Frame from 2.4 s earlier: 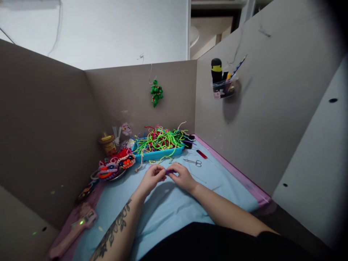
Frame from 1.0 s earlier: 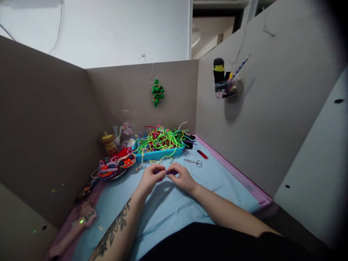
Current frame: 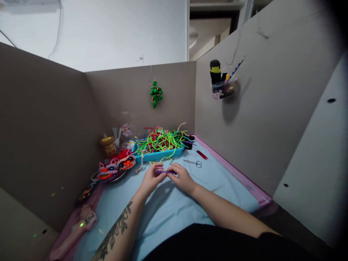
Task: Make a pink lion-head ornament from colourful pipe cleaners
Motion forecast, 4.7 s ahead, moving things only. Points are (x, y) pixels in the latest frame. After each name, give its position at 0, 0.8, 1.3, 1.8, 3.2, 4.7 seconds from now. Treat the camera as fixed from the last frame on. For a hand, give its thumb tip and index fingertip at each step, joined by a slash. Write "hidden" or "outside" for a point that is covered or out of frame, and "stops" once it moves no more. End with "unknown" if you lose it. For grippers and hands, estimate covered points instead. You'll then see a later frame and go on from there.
purple twisted pipe cleaner: (163, 172) (167, 174) (167, 173) (167, 174) (166, 172) (166, 178)
left hand: (167, 173)/(163, 166) (167, 175)/(163, 175) (166, 174)/(163, 174) (167, 175)/(163, 175) (167, 175)/(164, 171) (162, 173)/(159, 170)
right hand: (169, 174)/(167, 173) (168, 176)/(167, 175) (167, 178)/(166, 174) (168, 177)/(167, 177) (169, 173)/(166, 170) (161, 169)/(159, 172)

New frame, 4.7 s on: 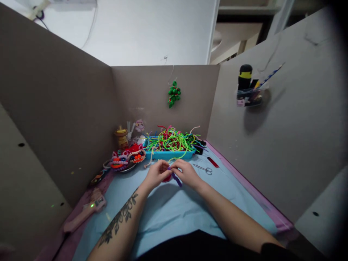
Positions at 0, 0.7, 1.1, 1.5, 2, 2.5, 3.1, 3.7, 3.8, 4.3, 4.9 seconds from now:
purple twisted pipe cleaner: (176, 178) (176, 178) (176, 172) (171, 165) (166, 180) (164, 176) (163, 173) (164, 170) (165, 170) (164, 172) (162, 173)
pink pipe-cleaner lion head: (166, 178) (166, 178) (166, 178) (166, 178) (166, 178) (166, 178) (165, 168) (164, 167) (165, 167) (164, 167) (161, 168)
left hand: (172, 172)/(169, 168) (172, 170)/(171, 168) (170, 168)/(168, 166) (166, 164)/(165, 164) (158, 184)/(161, 183) (156, 179)/(156, 181) (158, 174)/(156, 177) stops
right hand: (172, 168)/(169, 170) (194, 161)/(189, 160) (181, 165)/(179, 162) (178, 169)/(174, 163) (173, 179)/(169, 177) (173, 174)/(172, 174) (170, 171)/(172, 175) (169, 171)/(169, 166) (169, 171)/(169, 165) (168, 173)/(168, 170) (166, 174)/(165, 172)

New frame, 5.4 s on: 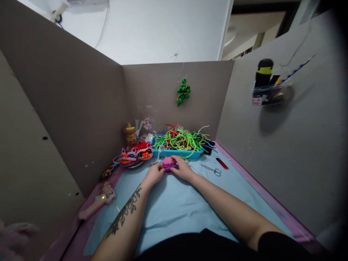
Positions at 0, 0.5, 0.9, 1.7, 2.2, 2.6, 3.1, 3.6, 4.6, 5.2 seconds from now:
purple twisted pipe cleaner: (169, 169) (172, 167) (177, 166) (174, 168) (173, 166) (175, 166) (178, 166) stops
pink pipe-cleaner lion head: (169, 164) (174, 161) (169, 162) (170, 163) (168, 160) (169, 159) (169, 159) (169, 158) (171, 157) (172, 157)
left hand: (165, 170)/(164, 169) (166, 168)/(164, 163) (169, 165)/(170, 162) (162, 160)/(167, 161) (168, 161)/(168, 164) (170, 161)/(174, 164) (172, 164)/(173, 170) (172, 164)/(173, 170) (175, 164)/(173, 175) (172, 162)/(173, 165)
right hand: (172, 168)/(170, 158) (176, 167)/(175, 159) (176, 167)/(176, 159) (176, 168)/(172, 166) (175, 167)/(170, 163) (175, 166)/(172, 164) (175, 165)/(173, 166) stops

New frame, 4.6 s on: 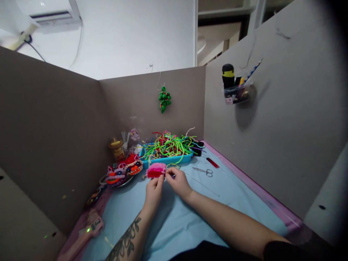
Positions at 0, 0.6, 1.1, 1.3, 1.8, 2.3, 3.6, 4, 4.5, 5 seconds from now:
purple twisted pipe cleaner: (170, 174) (171, 176) (171, 176) (171, 177) (170, 176) (170, 176) (170, 176) (170, 176) (166, 180) (167, 179)
left hand: (165, 175)/(164, 187) (161, 174)/(164, 176) (158, 172)/(163, 173) (160, 173)/(164, 174) (162, 174)/(164, 176) stops
right hand: (167, 174)/(165, 176) (167, 176)/(165, 178) (168, 176)/(166, 178) (167, 177)/(166, 179) (168, 176)/(166, 179) (168, 176)/(168, 179) (168, 177)/(168, 180) (167, 176)/(165, 177) (165, 182)/(160, 178) (165, 180)/(161, 179)

